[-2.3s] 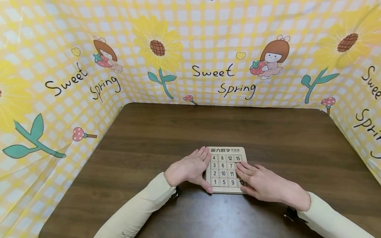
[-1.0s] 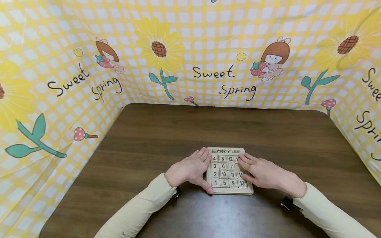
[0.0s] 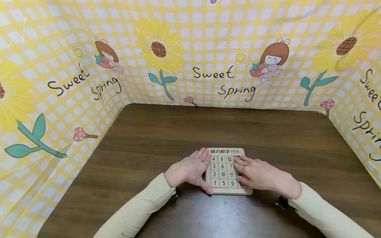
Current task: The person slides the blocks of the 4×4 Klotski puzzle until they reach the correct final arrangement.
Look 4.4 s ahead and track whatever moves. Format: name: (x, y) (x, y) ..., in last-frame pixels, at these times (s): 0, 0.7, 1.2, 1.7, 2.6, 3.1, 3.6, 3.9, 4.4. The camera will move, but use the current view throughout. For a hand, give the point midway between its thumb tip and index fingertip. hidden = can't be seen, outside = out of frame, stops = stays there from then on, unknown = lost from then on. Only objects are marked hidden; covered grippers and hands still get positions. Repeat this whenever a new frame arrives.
wooden number tile 4: (214, 159) (214, 159) (214, 159) (214, 159) (214, 159) (214, 159) (220, 159) stops
right hand: (228, 169) (231, 166) (225, 164) (218, 167) (219, 167) (209, 168) (216, 167) (218, 167) (211, 176)

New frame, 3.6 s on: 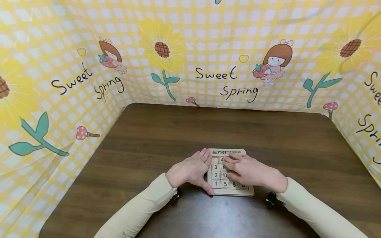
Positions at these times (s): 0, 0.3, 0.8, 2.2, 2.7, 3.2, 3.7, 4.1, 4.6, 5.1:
wooden number tile 3: (215, 167) (215, 167) (216, 167) (215, 160) stops
wooden number tile 2: (216, 175) (216, 175) (216, 175) (216, 175) (216, 171) (216, 167) stops
wooden number tile 1: (217, 184) (217, 184) (217, 184) (217, 184) (217, 184) (217, 184) (217, 184) (217, 183) (216, 175) (216, 175)
right hand: (218, 167) (220, 168) (213, 176) (214, 182) (213, 180) (214, 174) (215, 193) (214, 193) (214, 184) (221, 190)

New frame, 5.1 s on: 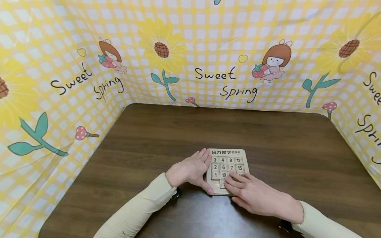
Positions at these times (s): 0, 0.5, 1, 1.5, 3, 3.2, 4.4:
wooden number tile 5: (224, 184) (224, 184) (221, 184) (217, 183) stops
right hand: (221, 190) (220, 192) (219, 192) (214, 192) (222, 192) (224, 191) (230, 192)

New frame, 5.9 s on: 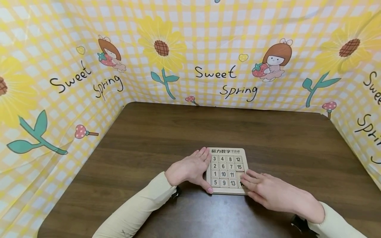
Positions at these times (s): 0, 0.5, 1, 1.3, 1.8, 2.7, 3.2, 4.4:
wooden number tile 15: (239, 167) (239, 167) (240, 172) stops
wooden number tile 12: (238, 159) (238, 159) (238, 159) (238, 159) (239, 160) (240, 167) hidden (240, 168)
wooden number tile 8: (230, 159) (230, 159) (230, 159) (230, 159) (230, 159) (230, 159) (231, 160) (239, 160)
right hand: (236, 185) (234, 173) (234, 179) (235, 182) (235, 170) (235, 175) (228, 168) (231, 166)

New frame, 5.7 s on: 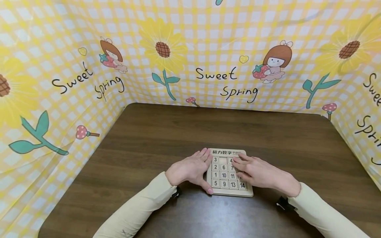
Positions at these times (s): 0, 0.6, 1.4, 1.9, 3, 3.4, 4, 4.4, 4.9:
wooden number tile 3: (215, 159) (215, 159) (216, 160) (223, 160) hidden hidden (223, 160) stops
right hand: (228, 167) (217, 166) (213, 167) (221, 168) (212, 170) (213, 167) (214, 180) (213, 182) (213, 175)

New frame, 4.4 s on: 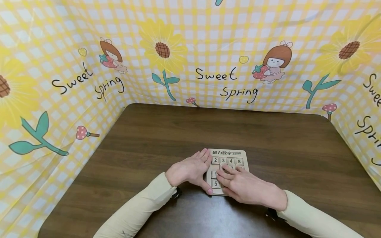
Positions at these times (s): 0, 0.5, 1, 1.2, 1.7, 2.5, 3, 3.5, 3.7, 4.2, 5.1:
wooden number tile 5: (215, 184) (215, 184) (215, 184) (215, 184) (215, 183) (216, 175) stops
wooden number tile 9: (225, 184) (225, 184) hidden hidden hidden hidden (224, 184) (218, 184) stops
right hand: (213, 182) (212, 175) (213, 178) (214, 187) (214, 193) (216, 185) (222, 191) (216, 190) (215, 190) (222, 187) (224, 191)

